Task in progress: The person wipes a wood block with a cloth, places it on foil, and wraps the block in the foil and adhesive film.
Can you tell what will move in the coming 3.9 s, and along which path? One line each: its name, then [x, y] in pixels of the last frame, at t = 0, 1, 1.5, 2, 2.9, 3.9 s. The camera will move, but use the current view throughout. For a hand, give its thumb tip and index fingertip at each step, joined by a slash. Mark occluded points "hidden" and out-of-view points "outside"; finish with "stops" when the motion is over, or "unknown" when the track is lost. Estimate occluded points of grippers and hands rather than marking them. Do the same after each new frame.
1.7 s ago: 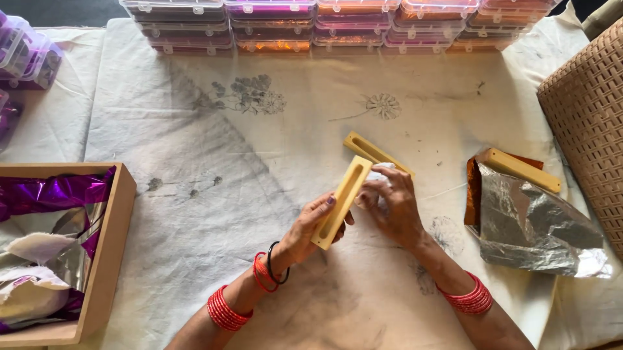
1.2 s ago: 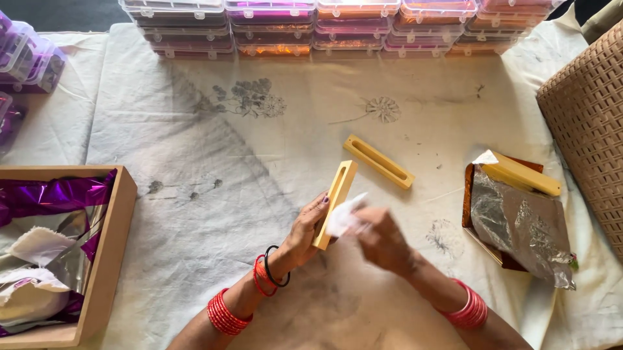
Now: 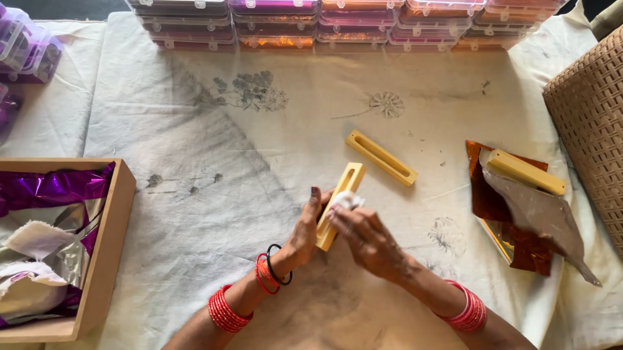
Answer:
slotted yellow wood block: [340, 205] [344, 216] [344, 216] [342, 213] [334, 201] [319, 216]
white wiping cloth: [346, 203] [375, 182] [366, 189] [354, 197] [357, 190] [341, 213]
left hand: [313, 189]/[346, 188] [327, 199]/[354, 194] [324, 199]/[351, 195] [325, 196]/[344, 194] [348, 213]/[344, 188] [308, 189]/[324, 203]
right hand: [345, 228]/[332, 217] [369, 199]/[360, 185] [357, 210]/[349, 198] [349, 216]/[340, 206] [355, 209]/[349, 194] [347, 230]/[341, 224]

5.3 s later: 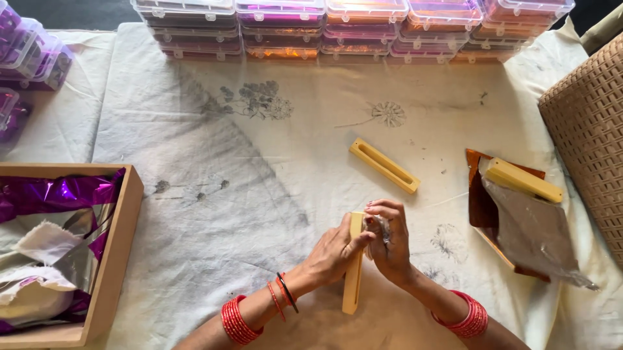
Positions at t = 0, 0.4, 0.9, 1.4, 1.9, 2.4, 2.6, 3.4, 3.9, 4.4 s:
slotted yellow wood block: [354, 262] [337, 252] [285, 208] stops
slotted yellow wood block: [385, 166] [385, 166] [383, 168] [356, 199] [318, 210] [338, 227] [337, 222] [346, 245] [340, 239] [341, 231]
white wiping cloth: [381, 230] [389, 197] [393, 187] [375, 213] [362, 201] [361, 208] [325, 259] [371, 200] [354, 207] [332, 235]
left hand: [369, 228]/[362, 224] [359, 217]/[360, 233] [288, 166]/[269, 136] [339, 203]/[332, 179] [310, 186]/[324, 186] [333, 204]/[349, 206] [330, 203]/[342, 190] [351, 218]/[367, 206] [341, 214]/[359, 205] [339, 212]/[351, 200]
right hand: [370, 222]/[370, 211] [399, 188]/[401, 178] [384, 185]/[394, 172] [365, 211]/[364, 204] [362, 212]/[366, 189] [370, 221]/[368, 212] [330, 274]/[324, 266] [385, 207]/[379, 198] [357, 232]/[349, 226] [346, 245]/[339, 240]

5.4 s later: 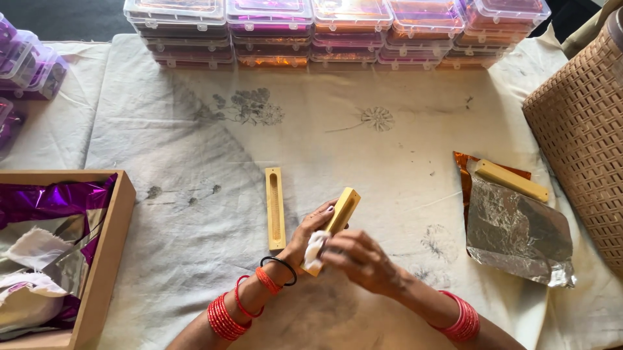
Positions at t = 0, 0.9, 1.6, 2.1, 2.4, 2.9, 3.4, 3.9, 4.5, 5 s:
slotted yellow wood block: [332, 229] [338, 224] [338, 234] [337, 228] [337, 232] [346, 239] [331, 234] [338, 236] [335, 235] [327, 222]
white wiping cloth: [315, 250] [320, 257] [342, 210] [324, 237] [345, 209] [368, 185] [330, 242] [342, 222] [334, 225] [320, 248]
left hand: [329, 209]/[344, 199] [334, 208]/[346, 214] [337, 221]/[349, 211] [330, 214]/[343, 200] [334, 214]/[349, 204] [342, 222]/[357, 212] [325, 202]/[343, 204] [333, 211]/[351, 209] [324, 209]/[347, 217] [319, 203]/[333, 215]
right hand: [326, 259]/[322, 254] [325, 274]/[319, 272] [346, 236]/[338, 228] [335, 247]/[324, 241] [358, 225]/[346, 217] [380, 195]/[375, 183] [327, 272]/[318, 272] [355, 231]/[340, 224] [338, 244]/[327, 237] [323, 274]/[310, 267]

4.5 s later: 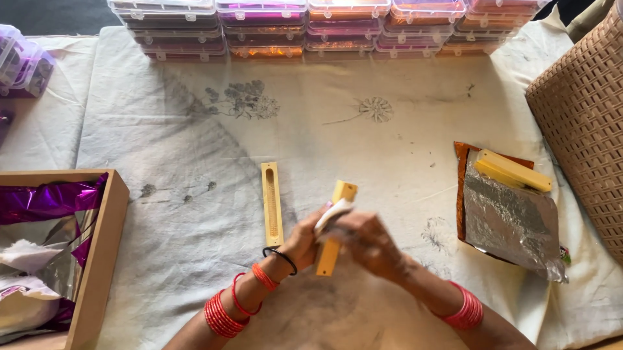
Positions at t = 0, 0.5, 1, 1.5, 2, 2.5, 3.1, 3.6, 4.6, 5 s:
slotted yellow wood block: [335, 228] [327, 215] [327, 233] [323, 226] [322, 222] [322, 242] [331, 247] [326, 253] [322, 248] [312, 232]
white wiping cloth: [334, 219] [320, 242] [354, 193] [333, 217] [321, 235] [358, 208] [340, 220] [343, 220] [338, 214] [335, 251]
left hand: [324, 203]/[347, 210] [318, 196]/[333, 209] [329, 205]/[344, 218] [320, 198]/[342, 205] [313, 196]/[332, 212] [324, 199]/[353, 209] [318, 199]/[349, 206] [321, 207]/[348, 207] [308, 193]/[344, 197] [296, 187]/[327, 190]
right hand: [338, 238]/[327, 231] [323, 268]/[310, 261] [364, 205]/[356, 197] [333, 238]/[326, 230] [328, 250]/[315, 246] [371, 202]/[363, 191] [347, 234]/[335, 220] [344, 235]/[339, 215] [335, 237]/[333, 217] [318, 272]/[304, 267]

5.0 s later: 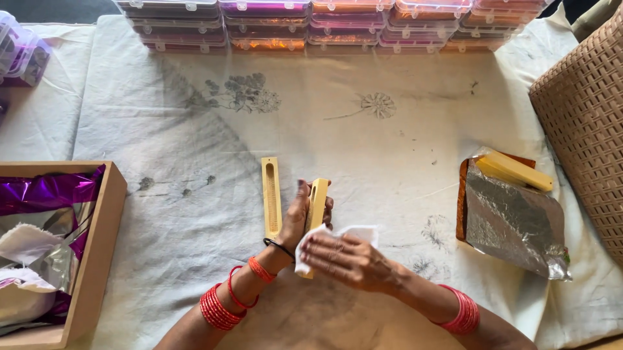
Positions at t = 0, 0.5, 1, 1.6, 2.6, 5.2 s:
slotted yellow wood block: [313, 226] [328, 244] [329, 247] [315, 224] [306, 211] [306, 211]
white wiping cloth: [336, 245] [354, 190] [369, 197] stops
small green tool: hidden hidden [586, 251] hidden [413, 325] [445, 296]
left hand: [298, 180]/[328, 185] [334, 199]/[332, 183] [345, 221]/[351, 194] [318, 196]/[322, 180] [360, 238]/[364, 223] [360, 235]/[366, 219]
right hand: [319, 266]/[305, 261] [363, 190]/[366, 166] [476, 156]/[469, 140] [578, 267]/[566, 249] outside/[407, 345] [452, 264]/[424, 271]

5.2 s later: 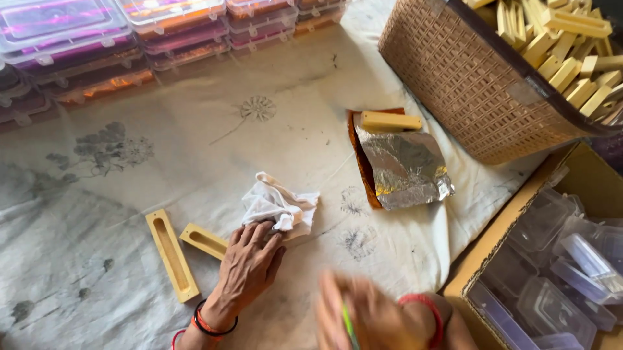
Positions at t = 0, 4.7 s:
left hand: [282, 252]/[282, 235] [196, 256]/[170, 224]
right hand: [355, 268]/[336, 284] [454, 314]/[437, 300]

